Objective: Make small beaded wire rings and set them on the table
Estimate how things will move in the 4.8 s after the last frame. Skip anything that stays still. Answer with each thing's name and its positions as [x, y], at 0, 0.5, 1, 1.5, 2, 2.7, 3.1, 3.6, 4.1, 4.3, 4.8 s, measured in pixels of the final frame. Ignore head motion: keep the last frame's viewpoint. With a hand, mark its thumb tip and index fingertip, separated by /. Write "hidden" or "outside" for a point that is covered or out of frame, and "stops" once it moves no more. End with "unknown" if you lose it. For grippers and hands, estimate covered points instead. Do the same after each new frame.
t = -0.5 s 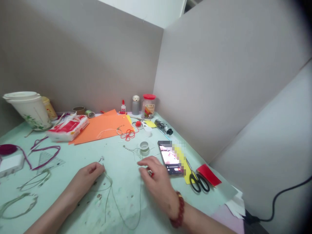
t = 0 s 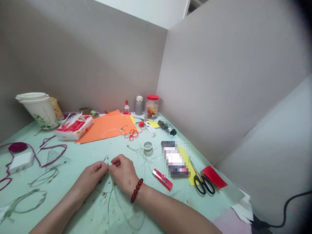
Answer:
left hand: [112, 165]/[106, 173] [113, 165]/[107, 173] [113, 165]/[106, 174] [111, 165]/[107, 173] [110, 166]/[107, 173] [110, 165]/[106, 171] [110, 166]/[107, 172] [108, 166]/[106, 172] [109, 165]/[106, 172] [109, 165]/[106, 171] [105, 167]/[106, 170]
right hand: [112, 168]/[111, 164] [105, 168]/[109, 164] [107, 171]/[111, 168] [111, 172]/[112, 169] [111, 172]/[110, 172] [111, 172]/[110, 171] [110, 172]/[110, 171] [111, 171]/[110, 171] [111, 171]/[110, 171] [111, 171]/[110, 171] [109, 171]/[110, 172]

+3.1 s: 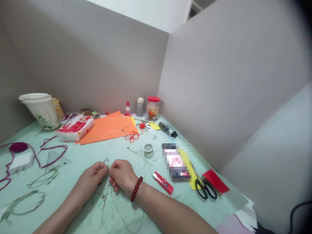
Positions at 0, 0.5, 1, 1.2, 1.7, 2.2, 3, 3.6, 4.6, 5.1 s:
left hand: [110, 168]/[107, 174] [108, 167]/[106, 174] [109, 167]/[106, 174] [109, 166]/[106, 173] [105, 169]/[106, 172] [105, 169]/[104, 174] [84, 173]/[89, 172] [107, 169]/[104, 175] stops

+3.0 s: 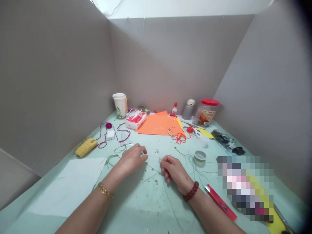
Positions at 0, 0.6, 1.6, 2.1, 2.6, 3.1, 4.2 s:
left hand: [146, 155]/[148, 156] [160, 160]/[158, 163] [161, 161]/[159, 164] [160, 161]/[159, 165] [160, 161]/[159, 164] [162, 161]/[158, 164] [164, 158]/[159, 161]

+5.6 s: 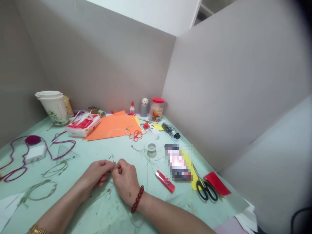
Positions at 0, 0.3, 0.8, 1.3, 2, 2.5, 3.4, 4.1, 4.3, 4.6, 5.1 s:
green beaded cord: [115, 167] [114, 167] [114, 167] [114, 168] [114, 172] [116, 172] [115, 174] [111, 189] [111, 187] [112, 186] [112, 181]
left hand: [118, 162]/[114, 170] [118, 163]/[114, 170] [118, 163]/[114, 170] [118, 164]/[113, 169] [115, 168]/[112, 171] [108, 164]/[109, 162] [106, 171]/[97, 177] [110, 201]/[109, 205] [111, 204]/[109, 205] [114, 204]/[115, 201] [114, 216]/[115, 203]
right hand: [118, 170]/[116, 174] [117, 170]/[115, 174] [117, 171]/[114, 173] [119, 170]/[115, 174] [118, 172]/[117, 174] [120, 171]/[120, 174] [117, 171]/[118, 172] [113, 177]/[113, 176] [109, 171]/[109, 175] [109, 170]/[108, 171] unknown

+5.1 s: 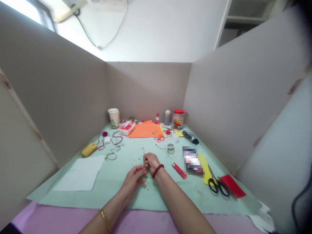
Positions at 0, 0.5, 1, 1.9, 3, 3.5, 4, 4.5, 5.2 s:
left hand: [145, 170]/[145, 168] [143, 151]/[142, 155] [146, 151]/[143, 156] [146, 153]/[143, 154] [144, 167]/[143, 172] [145, 168]/[143, 173] [142, 168]/[141, 174] [144, 172]/[142, 179] [145, 169]/[143, 174]

